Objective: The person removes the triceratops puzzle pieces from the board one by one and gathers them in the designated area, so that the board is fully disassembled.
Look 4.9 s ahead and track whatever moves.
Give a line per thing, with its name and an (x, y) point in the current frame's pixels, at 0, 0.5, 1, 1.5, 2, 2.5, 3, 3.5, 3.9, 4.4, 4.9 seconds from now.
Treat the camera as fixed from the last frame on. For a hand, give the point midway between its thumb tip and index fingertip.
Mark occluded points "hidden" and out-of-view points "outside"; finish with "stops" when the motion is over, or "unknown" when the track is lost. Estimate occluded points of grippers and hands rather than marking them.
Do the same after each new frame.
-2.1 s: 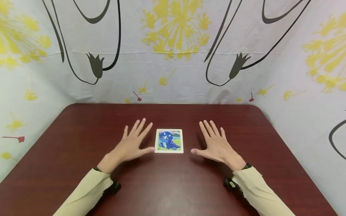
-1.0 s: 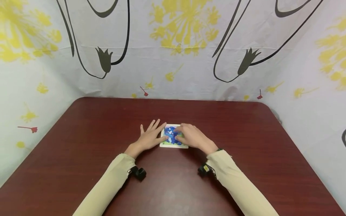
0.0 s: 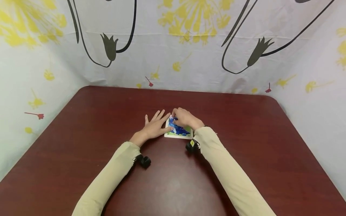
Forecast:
pink-sky and blue corner puzzle piece: (172, 119) (172, 119) (172, 120) (172, 120) (176, 117) (198, 118) stops
right hand: (176, 120) (176, 120) (176, 120) (175, 120) (180, 117) (202, 117) (200, 118) (200, 118) (200, 118) (205, 112) (183, 118)

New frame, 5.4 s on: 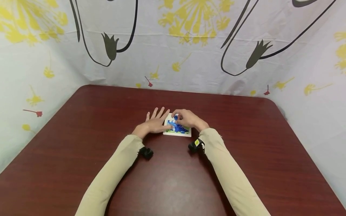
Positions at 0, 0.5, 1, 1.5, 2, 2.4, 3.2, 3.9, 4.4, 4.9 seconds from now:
blue triceratops frill puzzle piece: (177, 118) (178, 117) (177, 117) (178, 116) (178, 117) (178, 117) (203, 115) (203, 118) stops
right hand: (176, 120) (176, 119) (180, 117) (181, 117) (182, 118) (183, 118) (209, 116) (209, 119) (210, 116) (191, 119)

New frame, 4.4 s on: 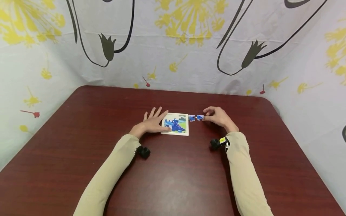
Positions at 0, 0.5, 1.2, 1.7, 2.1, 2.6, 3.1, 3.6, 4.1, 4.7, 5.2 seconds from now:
mountain and lake corner puzzle piece: (183, 118) (183, 118) (183, 119) (184, 117) (202, 113) (212, 117) stops
right hand: (207, 115) (188, 118) (184, 120) (187, 116) (206, 112) (216, 117) (215, 117) (196, 114) (174, 123) stops

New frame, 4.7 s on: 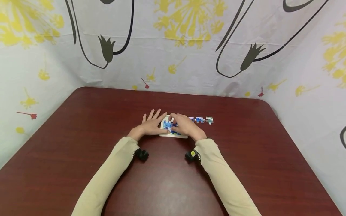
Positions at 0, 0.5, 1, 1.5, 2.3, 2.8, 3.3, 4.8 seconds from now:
light blue triceratops snout puzzle piece: (168, 125) (167, 125) (185, 120) (191, 127) (192, 129) (192, 128) stops
right hand: (172, 125) (173, 123) (190, 119) (198, 126) (200, 128) (199, 129) (200, 128) (187, 130)

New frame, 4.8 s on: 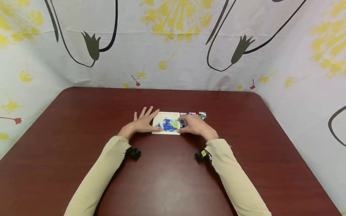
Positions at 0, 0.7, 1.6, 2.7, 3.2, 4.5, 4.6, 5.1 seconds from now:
dark blue triceratops body puzzle piece: (167, 122) (167, 122) (167, 122) (166, 123) (167, 121) (194, 121) stops
right hand: (180, 127) (179, 126) (179, 126) (170, 124) (171, 123) (199, 121) stops

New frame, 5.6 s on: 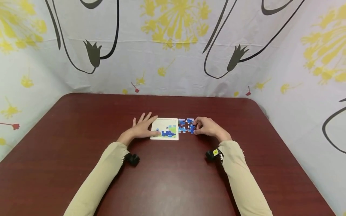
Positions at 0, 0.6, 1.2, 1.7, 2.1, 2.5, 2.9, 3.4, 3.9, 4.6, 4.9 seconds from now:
green grass puzzle piece: (172, 128) (172, 128) (172, 128) (171, 127) (178, 121) (202, 124) (202, 127) stops
right hand: (197, 129) (181, 128) (176, 128) (175, 127) (183, 121) (207, 125) (208, 126) (208, 128) (207, 127) (176, 130) (161, 132)

